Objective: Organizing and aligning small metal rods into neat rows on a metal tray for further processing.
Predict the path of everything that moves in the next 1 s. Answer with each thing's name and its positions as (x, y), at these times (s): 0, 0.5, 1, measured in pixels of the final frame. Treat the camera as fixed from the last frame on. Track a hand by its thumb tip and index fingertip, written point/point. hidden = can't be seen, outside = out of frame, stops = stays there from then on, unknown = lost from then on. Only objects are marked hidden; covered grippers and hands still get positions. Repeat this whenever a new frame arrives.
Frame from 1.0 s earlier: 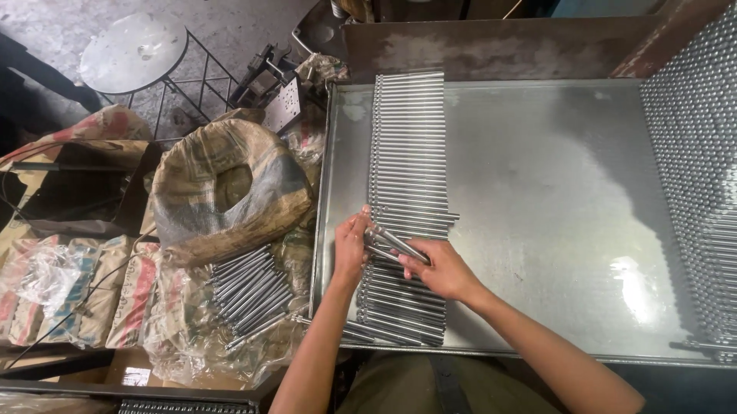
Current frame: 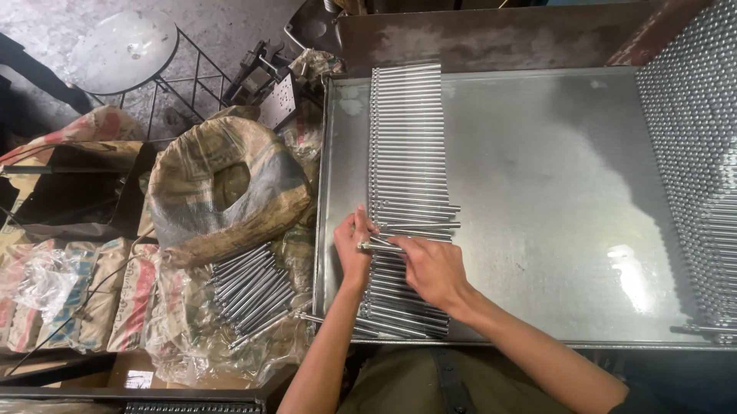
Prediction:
small bunch of metal rods: (389, 246) (400, 229) (392, 241)
left hand: (362, 207)/(375, 231) (346, 205)/(364, 221) (350, 206)/(368, 226)
right hand: (399, 253)/(393, 249) (417, 236)/(411, 229) (406, 246)/(394, 236)

